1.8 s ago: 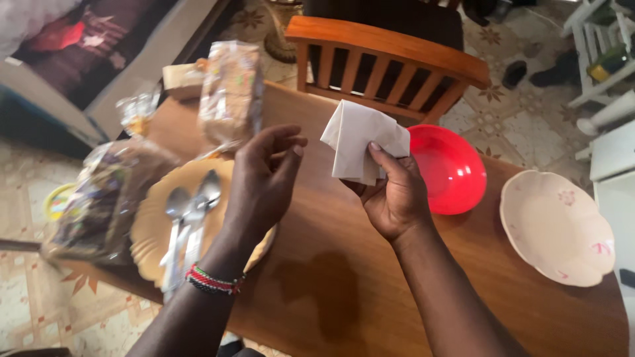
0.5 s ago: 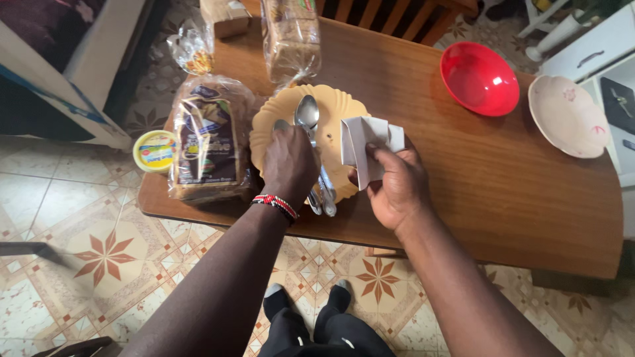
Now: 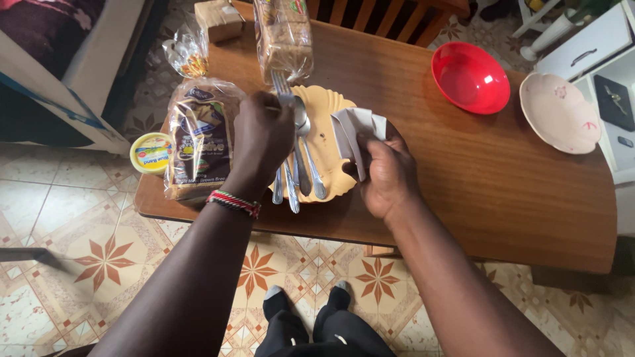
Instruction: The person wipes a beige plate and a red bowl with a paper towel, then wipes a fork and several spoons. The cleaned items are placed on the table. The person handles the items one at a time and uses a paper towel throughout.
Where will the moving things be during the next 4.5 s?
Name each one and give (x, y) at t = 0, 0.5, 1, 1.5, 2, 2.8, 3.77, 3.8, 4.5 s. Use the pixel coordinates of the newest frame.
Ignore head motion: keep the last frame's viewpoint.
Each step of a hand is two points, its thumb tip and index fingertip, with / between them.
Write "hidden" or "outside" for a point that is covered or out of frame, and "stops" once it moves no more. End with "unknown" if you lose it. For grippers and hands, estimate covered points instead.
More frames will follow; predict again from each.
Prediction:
white paper towel: (357, 134) (348, 83) (395, 29) outside outside outside (378, 3) (379, 3) outside
metal fork: (287, 114) (325, 122) (393, 48) (370, 47) (354, 42) (373, 21) (369, 4) (368, 2) (385, 6)
left hand: (291, 104)/(282, 111) (330, 87)/(325, 94) (384, 57)/(387, 42) (368, 18)/(379, 24) (358, 16)/(366, 15) (374, 12)/outside (367, 2)/(374, 0) outside (383, 11)/(385, 10)
right hand: (360, 136)/(357, 116) (337, 84)/(337, 77) (393, 33)/(387, 14) (383, 5)/outside outside outside (374, 5)/outside (373, 9)/outside outside

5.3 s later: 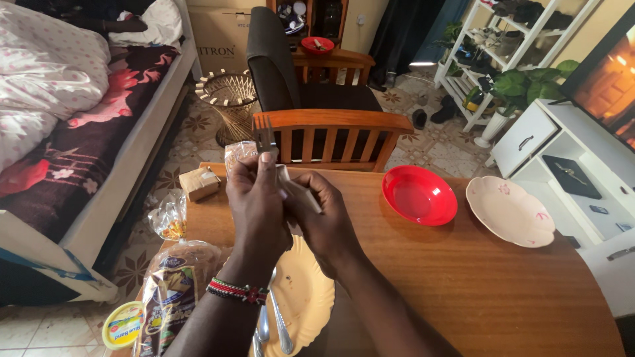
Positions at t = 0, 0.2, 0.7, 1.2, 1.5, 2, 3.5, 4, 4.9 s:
white paper towel: (298, 190) (293, 198) (319, 166) (335, 177) (368, 165) (405, 167) (580, 249) (588, 241) (563, 236)
metal fork: (270, 164) (275, 168) (322, 167) (343, 156) (364, 164) (393, 173) (532, 221) (527, 220) (517, 222)
left hand: (266, 154)/(269, 160) (270, 153)/(274, 157) (315, 179)/(322, 172) (327, 199)/(332, 212) (355, 208)/(349, 221) (397, 219)/(387, 233) (542, 245)/(543, 260) (544, 242)/(544, 251) (536, 240)/(534, 255)
right hand: (284, 192)/(282, 194) (295, 184)/(291, 191) (324, 169)/(319, 168) (338, 171)/(335, 170) (372, 149)/(371, 149) (409, 152)/(406, 150) (591, 236)/(584, 236) (597, 227)/(587, 224) (569, 223)/(560, 223)

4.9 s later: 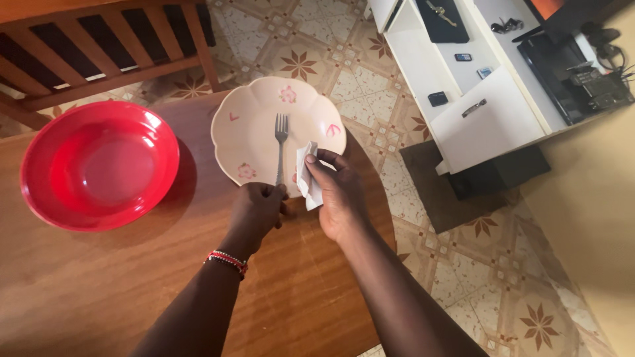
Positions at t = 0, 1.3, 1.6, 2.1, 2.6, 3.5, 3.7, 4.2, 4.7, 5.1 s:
white paper towel: (309, 176) (295, 162) (256, 152) outside outside outside outside outside outside outside
metal fork: (281, 153) (268, 139) stops
left hand: (284, 185)/(286, 204) (219, 150)/(232, 148) (117, 164)/(144, 148) outside unknown
right hand: (310, 157)/(313, 153) (306, 141)/(294, 136) (275, 128)/(252, 124) outside outside outside outside outside outside outside

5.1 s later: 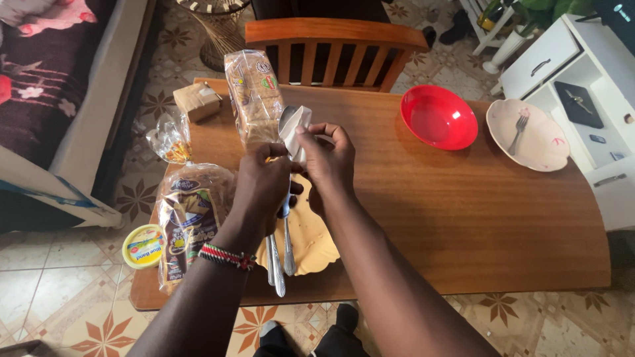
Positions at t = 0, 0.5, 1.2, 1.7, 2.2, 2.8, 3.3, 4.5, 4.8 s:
white paper towel: (296, 132) (301, 138) (273, 142) (265, 148) (268, 139) (281, 138) (266, 136) (299, 128) (292, 134)
metal spoon: (288, 159) (292, 161) (277, 155) (279, 154) (273, 155) (278, 157) (271, 152) (267, 140) (273, 141)
left hand: (286, 162)/(288, 155) (286, 168)/(287, 168) (273, 163)/(275, 161) (277, 164)/(280, 161) (272, 170)/(275, 153) (277, 168)/(279, 152) (271, 166)/(275, 150) (264, 150)/(264, 152) (272, 151)/(270, 156)
right hand: (302, 131)/(310, 132) (300, 138)/(301, 134) (279, 152)/(281, 144) (277, 145)/(267, 127) (286, 142)/(272, 129) (287, 134)/(282, 124) (277, 136)/(272, 127) (304, 113)/(305, 121) (301, 113)/(298, 114)

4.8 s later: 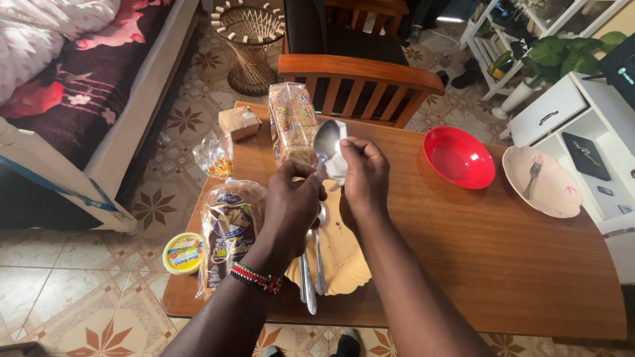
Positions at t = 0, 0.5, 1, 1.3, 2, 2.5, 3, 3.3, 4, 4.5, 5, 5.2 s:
white paper towel: (336, 159) (332, 154) (341, 152) (328, 157) (336, 201) (432, 201) (595, 255) outside outside outside (608, 227) (604, 227)
metal spoon: (321, 164) (321, 155) (334, 155) (319, 151) (316, 135) (390, 137) (545, 183) outside outside (600, 198) (564, 197) (558, 202)
left hand: (321, 173)/(317, 177) (320, 169)/(317, 168) (328, 167)/(325, 166) (310, 160)/(319, 165) (321, 143)/(322, 139) (410, 163)/(411, 145) (585, 213)/(588, 201) outside outside (634, 223)/(630, 223) (603, 215)/(593, 213) (597, 216)/(586, 212)
right hand: (347, 141)/(343, 140) (332, 138)/(335, 129) (344, 126)/(351, 132) (327, 148)/(335, 150) (327, 183)/(323, 182) (435, 176)/(420, 176) (593, 232)/(581, 229) outside outside outside/(632, 228) (609, 214)/(598, 214) (604, 214)/(591, 214)

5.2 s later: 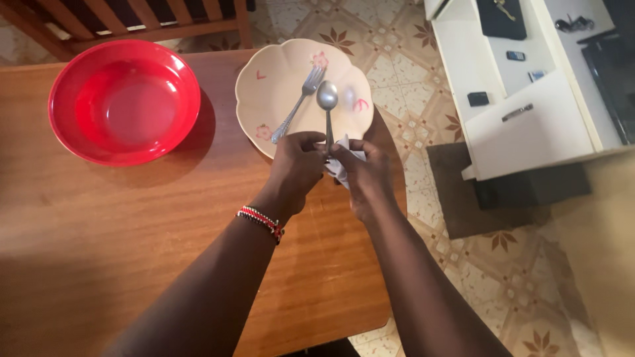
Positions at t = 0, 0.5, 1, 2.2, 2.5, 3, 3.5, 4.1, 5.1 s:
white paper towel: (343, 162) (349, 163) (356, 162) outside outside outside outside outside outside
metal spoon: (328, 121) (335, 118) (336, 114) (295, 103) stops
left hand: (327, 149)/(329, 141) (331, 146)/(326, 139) (334, 147)/(332, 143) outside outside outside outside outside outside
right hand: (334, 144)/(335, 142) (347, 142)/(349, 142) (364, 141)/(364, 145) outside outside outside outside outside outside

